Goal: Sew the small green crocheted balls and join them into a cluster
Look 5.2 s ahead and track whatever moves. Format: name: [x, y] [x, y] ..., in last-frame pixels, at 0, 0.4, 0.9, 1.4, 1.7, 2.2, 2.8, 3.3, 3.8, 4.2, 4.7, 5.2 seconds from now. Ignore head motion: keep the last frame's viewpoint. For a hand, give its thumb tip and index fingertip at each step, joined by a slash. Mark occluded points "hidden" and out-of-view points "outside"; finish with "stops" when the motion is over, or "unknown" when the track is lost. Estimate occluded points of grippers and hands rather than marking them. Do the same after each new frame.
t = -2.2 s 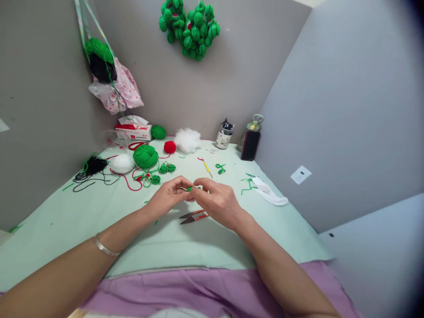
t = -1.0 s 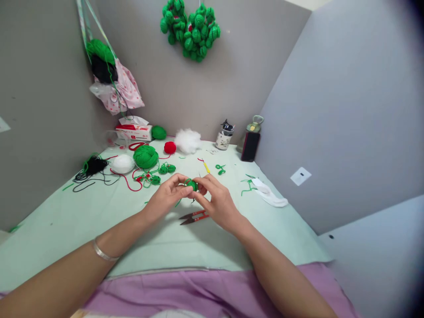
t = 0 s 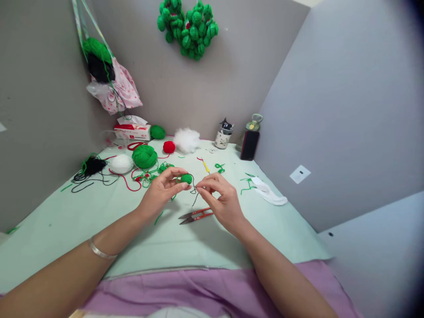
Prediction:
small green crocheted ball: [186, 179] [185, 179] [188, 182] [189, 185] [188, 189] [184, 193] [190, 186] [191, 192] [190, 187] [191, 192] [194, 200] [194, 189]
needle threaded with black yarn: [195, 192] [195, 191] [196, 195] [191, 197] [189, 207] [211, 183] [199, 192] [196, 198] [200, 192] [213, 179] [225, 174] [207, 186]
left hand: [188, 183]/[186, 174] [188, 182]/[184, 175] [189, 183]/[184, 180] [192, 189]/[189, 182] [190, 195]/[192, 189] [186, 199]/[188, 193] [192, 191]/[190, 182] [190, 196]/[194, 190] [193, 193]/[192, 185] [193, 197]/[192, 189] [197, 203]/[196, 198] [193, 190]/[194, 187]
right hand: [200, 188]/[196, 191] [200, 190]/[197, 194] [196, 190]/[195, 194] [194, 189]/[197, 189] [194, 192]/[194, 195] [236, 162]/[236, 167] [201, 187]/[198, 190] [198, 195]/[198, 194] [202, 184]/[199, 181] [238, 160]/[234, 159] [250, 156]/[247, 154] [217, 172]/[214, 174]

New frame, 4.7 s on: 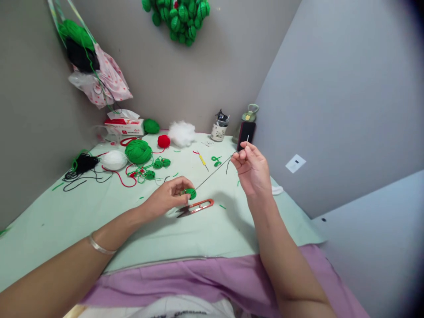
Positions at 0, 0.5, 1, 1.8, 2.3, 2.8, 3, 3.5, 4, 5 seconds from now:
small green crocheted ball: [190, 193] [189, 182] [187, 179] [183, 177] [181, 177] [183, 177] [183, 177] [182, 178] [183, 177] [188, 185]
needle threaded with black yarn: [220, 166] [202, 179] [194, 179] [193, 183] [190, 186] [191, 187] [191, 187] [191, 188] [192, 187] [218, 166]
left hand: [192, 197]/[192, 191] [188, 183]/[189, 181] [186, 180]/[186, 178] [186, 181]/[182, 174] [186, 183]/[179, 176] [186, 183]/[175, 178] [186, 183]/[178, 176] [186, 183]/[178, 176] [184, 181]/[181, 177] [190, 189]/[189, 183]
right hand: [245, 146]/[242, 145] [212, 164]/[209, 166] [199, 178]/[195, 179] [196, 181]/[193, 184] [193, 188]/[189, 187] [193, 187]/[190, 187] [193, 186]/[190, 186] [193, 186]/[190, 186] [194, 184]/[192, 185] [253, 143]/[252, 148]

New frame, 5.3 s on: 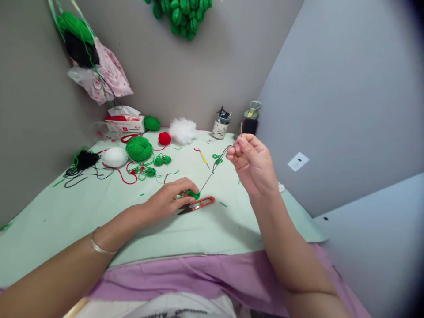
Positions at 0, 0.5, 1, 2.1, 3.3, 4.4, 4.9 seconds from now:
small green crocheted ball: [192, 194] [193, 186] [186, 176] [182, 171] [181, 173] [188, 183] [192, 188]
needle threaded with black yarn: [216, 165] [212, 150] [203, 170] [191, 180] [186, 186] [193, 187] [219, 165]
left hand: [194, 198]/[198, 196] [193, 187]/[195, 182] [189, 179]/[188, 170] [185, 176]/[184, 166] [186, 178]/[180, 169] [190, 189]/[190, 181] [195, 195]/[192, 185]
right hand: [240, 136]/[241, 143] [233, 124]/[233, 133] [209, 165]/[210, 169] [194, 175]/[188, 178] [186, 178]/[189, 183] [198, 168]/[199, 174] [251, 137]/[249, 147]

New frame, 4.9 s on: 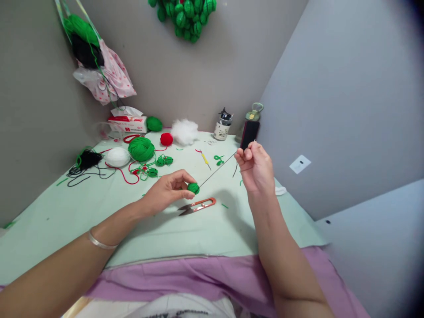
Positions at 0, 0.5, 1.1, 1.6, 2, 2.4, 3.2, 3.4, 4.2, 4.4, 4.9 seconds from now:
small green crocheted ball: [193, 188] [188, 177] stops
needle threaded with black yarn: [221, 166] [206, 177] [196, 180] [196, 183] [196, 185] [197, 184] [197, 184] [198, 186] [195, 185] stops
left hand: [196, 196]/[193, 185] [188, 177]/[191, 172] [186, 176]/[190, 169] [187, 177]/[189, 168] [188, 179]/[189, 170] [189, 180]/[190, 170] [191, 181]/[195, 172] [191, 181]/[196, 172] [190, 179]/[193, 170] stops
right hand: [253, 138]/[251, 148] [211, 161]/[210, 164] [199, 175]/[194, 178] [200, 175]/[196, 181] [200, 178]/[197, 184] [198, 176]/[196, 180] [199, 178]/[196, 181] [199, 178]/[197, 182] [197, 177]/[194, 180] [195, 177]/[195, 181] [193, 177]/[197, 180]

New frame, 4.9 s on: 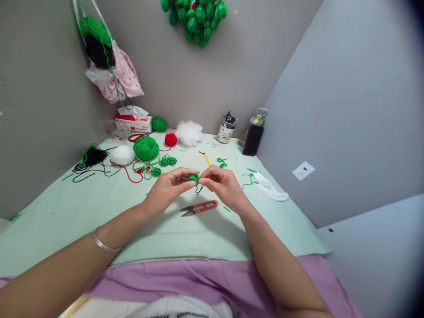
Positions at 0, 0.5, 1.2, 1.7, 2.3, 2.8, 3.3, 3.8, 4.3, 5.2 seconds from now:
small green crocheted ball: [194, 178] [193, 178] [196, 193] [194, 182] [190, 175] [191, 178] stops
needle threaded with black yarn: [199, 188] [196, 187] [217, 177] [226, 167] [202, 186] [201, 188] [202, 189] [200, 191] stops
left hand: [197, 182]/[198, 173] [196, 180]/[196, 174] [201, 192]/[202, 189] [196, 184]/[198, 178] [193, 180]/[194, 170] [195, 186]/[193, 175] [196, 186]/[193, 175] [198, 187]/[194, 177] [196, 188]/[193, 177] [196, 185]/[189, 175]
right hand: [199, 179]/[202, 182] [201, 177]/[198, 175] [236, 151]/[237, 160] [249, 148]/[248, 149] [205, 181]/[201, 184] [203, 182]/[200, 186] [201, 182]/[201, 185] [200, 182]/[199, 186] [203, 184]/[199, 184] [199, 181]/[199, 184]

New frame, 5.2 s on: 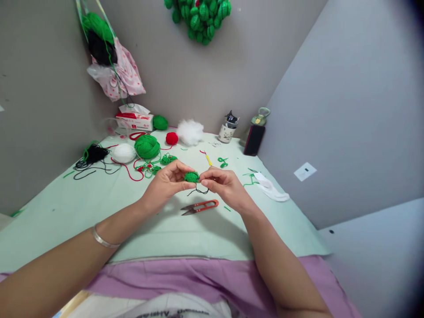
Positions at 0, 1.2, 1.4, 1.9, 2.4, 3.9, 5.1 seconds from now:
small green crocheted ball: [191, 178] [191, 176] [191, 177] [192, 178] [196, 185] [193, 175] [191, 177]
needle threaded with black yarn: [199, 190] [197, 190] [197, 190] [197, 189] [197, 195] [203, 173] [199, 181]
left hand: [197, 184]/[190, 174] [197, 183]/[189, 172] [197, 184]/[190, 173] [199, 185]/[192, 175] [201, 191]/[201, 184] [194, 181]/[199, 169] [197, 185]/[194, 172]
right hand: [201, 181]/[200, 184] [200, 182]/[199, 182] [198, 181]/[199, 183] [198, 183]/[199, 184] [200, 182]/[199, 184] [209, 177]/[204, 179] [198, 180]/[199, 184]

